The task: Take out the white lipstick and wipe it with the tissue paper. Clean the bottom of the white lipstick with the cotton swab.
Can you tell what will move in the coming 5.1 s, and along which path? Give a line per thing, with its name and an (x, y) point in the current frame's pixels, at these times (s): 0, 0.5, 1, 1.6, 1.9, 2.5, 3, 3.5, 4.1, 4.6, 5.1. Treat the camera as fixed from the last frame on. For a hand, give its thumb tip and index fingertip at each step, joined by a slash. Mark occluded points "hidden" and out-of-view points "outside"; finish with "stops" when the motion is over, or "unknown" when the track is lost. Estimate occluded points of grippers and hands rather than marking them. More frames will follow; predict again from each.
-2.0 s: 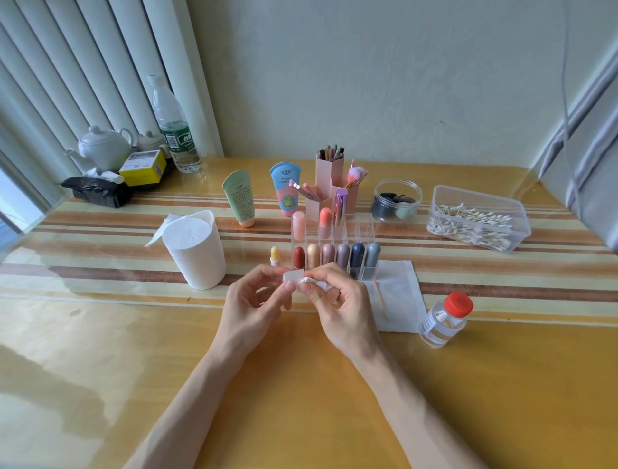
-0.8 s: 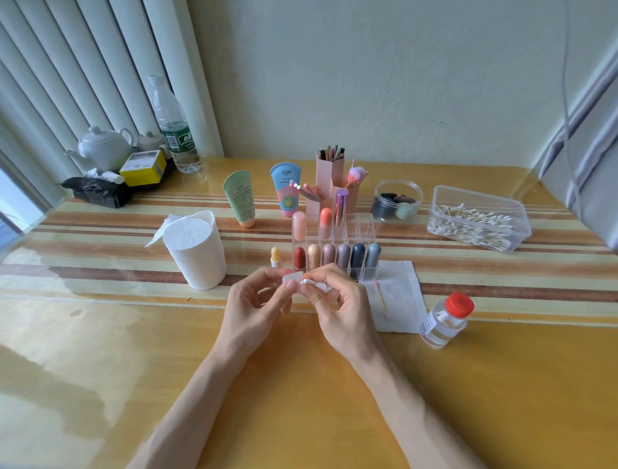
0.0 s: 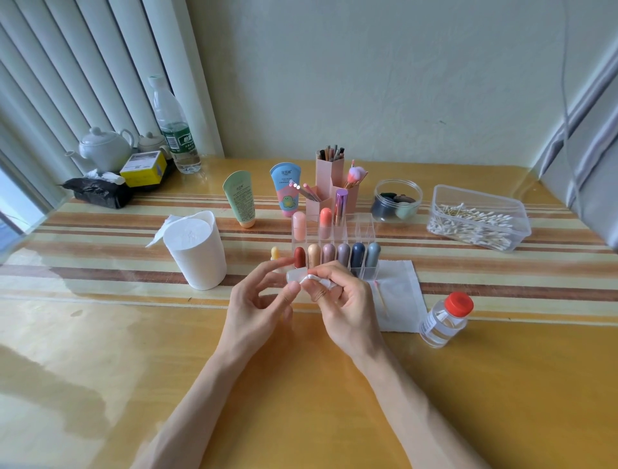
white lipstick tube with yellow balm: (275, 254) (275, 254) (275, 254) (275, 254) (275, 254) (264, 261) (283, 259) (292, 265) stops
white lipstick cap: (296, 276) (293, 279) (251, 278) hidden hidden hidden hidden hidden hidden hidden hidden
crumpled white tissue: (317, 280) (310, 283) (308, 296) (306, 319) stops
cotton swab: (381, 298) (381, 298) (381, 298) hidden hidden hidden (303, 270) (299, 278) stops
left hand: (295, 281)/(297, 270) (295, 290)/(293, 272) (260, 277)/(259, 273) (284, 283)/(268, 267) (286, 276)/(272, 273) (277, 270)/(268, 276) (298, 277)/(301, 272) (304, 285)/(303, 274) (299, 283)/(309, 280) (292, 282)/(299, 276) (292, 283)/(302, 280)
right hand: (306, 277)/(304, 278) (302, 282)/(299, 279) (302, 291)/(299, 292) (381, 275)/(387, 278) (377, 287)/(385, 285) (344, 287)/(351, 286) (320, 274)/(315, 270) (313, 281)/(309, 276) stops

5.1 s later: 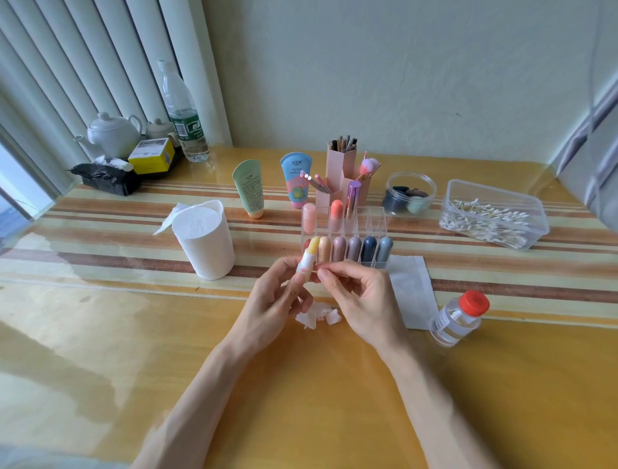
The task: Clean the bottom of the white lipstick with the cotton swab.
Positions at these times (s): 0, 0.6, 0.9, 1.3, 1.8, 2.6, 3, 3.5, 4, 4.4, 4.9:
left hand: (303, 276)/(313, 273) (304, 276)/(302, 261) (311, 282)/(310, 269) (303, 274)/(306, 259) (308, 278)/(313, 269) (307, 277)/(310, 269) (303, 278)/(304, 263) (303, 280)/(307, 262) (305, 279)/(310, 270) (302, 277)/(303, 265) (301, 275)/(313, 271)

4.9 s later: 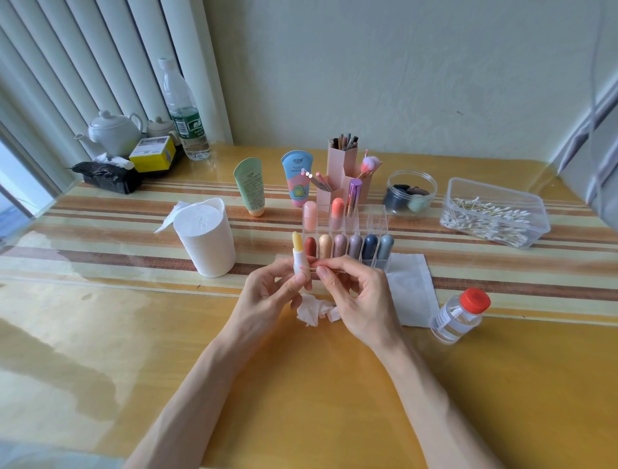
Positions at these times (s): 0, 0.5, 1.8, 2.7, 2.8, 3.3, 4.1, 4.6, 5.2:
white lipstick tube with yellow balm: (300, 258) (295, 257) (260, 262) hidden hidden hidden (262, 255) stops
white lipstick cap: hidden hidden hidden hidden hidden hidden (332, 264) (317, 266) (314, 273)
cotton swab: (314, 268) (317, 264) hidden (363, 289) (363, 289) (362, 288) (361, 260) (348, 270) (332, 280)
left hand: (302, 273)/(314, 269) (302, 273)/(307, 264) (266, 267)/(258, 261) (285, 277)/(271, 238) (287, 270)/(279, 240) (283, 265)/(277, 239) (338, 278)/(332, 257) (318, 267)/(323, 263) (314, 278)/(316, 270)
right hand: (323, 270)/(316, 263) (329, 267)/(324, 264) (354, 292)/(353, 281) (378, 301)/(380, 293) (378, 301)/(378, 292) (378, 306)/(378, 290) (382, 274)/(378, 262) (369, 273)/(364, 271) (347, 285)/(344, 280)

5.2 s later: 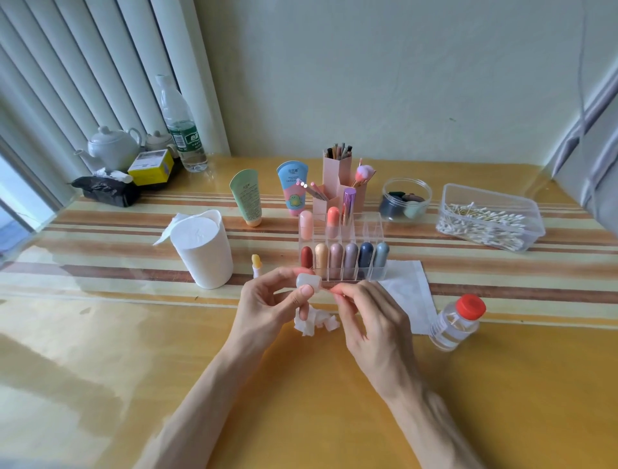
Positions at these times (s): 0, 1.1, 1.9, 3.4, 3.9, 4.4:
cotton swab: (327, 289) (327, 291) (327, 290) (332, 289) (323, 292) (358, 292)
right hand: (343, 294)/(339, 289) (346, 304)/(336, 289) (347, 304)/(338, 289) (349, 294)/(343, 287) (338, 299)/(333, 294) (367, 304)/(369, 301)

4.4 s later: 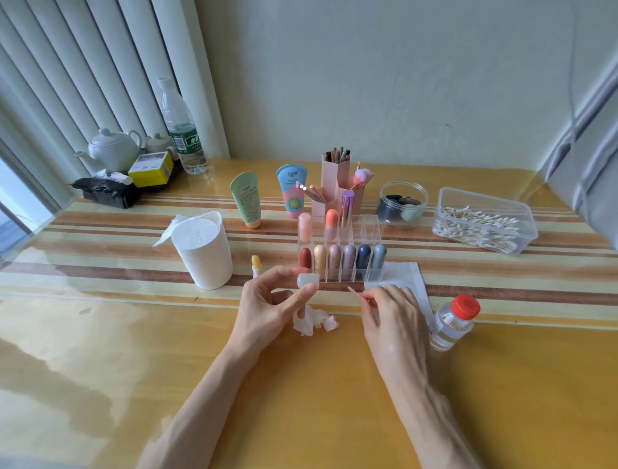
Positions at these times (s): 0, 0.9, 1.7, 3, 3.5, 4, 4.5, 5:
white lipstick tube with yellow balm: (257, 267) (257, 267) (257, 273) (305, 283) (308, 284) (307, 289) (294, 279) (307, 289)
white lipstick cap: (308, 280) (322, 293) (336, 290) (346, 306) (345, 309) (349, 309) (337, 289) (334, 289)
left hand: (313, 286)/(309, 278) (321, 300)/(318, 288) (275, 274)/(244, 260) (303, 279)/(312, 270) (302, 278)/(312, 270) (310, 285)/(308, 295) (304, 280)/(302, 290) (316, 292)/(316, 275)
right hand: (365, 304)/(366, 302) (323, 304)/(325, 287) (329, 299)/(336, 289) (317, 297)/(314, 286) (321, 294)/(308, 286) (307, 304)/(313, 288) (342, 282)/(337, 249) (330, 295)/(331, 277)

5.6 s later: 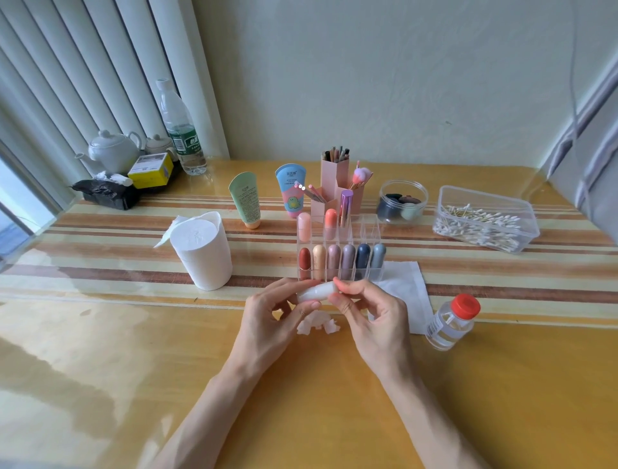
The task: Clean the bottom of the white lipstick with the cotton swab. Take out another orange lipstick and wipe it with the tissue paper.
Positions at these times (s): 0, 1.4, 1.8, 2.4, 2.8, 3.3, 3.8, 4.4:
white lipstick tube with yellow balm: (310, 294) (313, 215) (317, 220) (318, 223) (319, 226) stops
white lipstick cap: (327, 289) (312, 203) (316, 209) (318, 213) (319, 215) stops
orange lipstick tube: (329, 231) (329, 231) (329, 231) (331, 231) (331, 223) (341, 275) (328, 294) (335, 287)
orange lipstick cap: (330, 217) (330, 217) (330, 217) (332, 218) (333, 209) (334, 257) (315, 282) (269, 286)
left hand: (316, 300)/(316, 278) (321, 215)/(312, 198) (325, 223)/(318, 205) (324, 227)/(325, 211) (336, 217)/(334, 198) (339, 269)/(336, 248) (324, 290)/(318, 274) (273, 290)/(274, 268)
right hand: (334, 294)/(335, 283) (348, 287)/(359, 263) (352, 285)/(360, 265) (352, 288)/(359, 266) (351, 288)/(358, 267) (338, 286)/(347, 271) (321, 300)/(329, 285) (332, 294)/(336, 284)

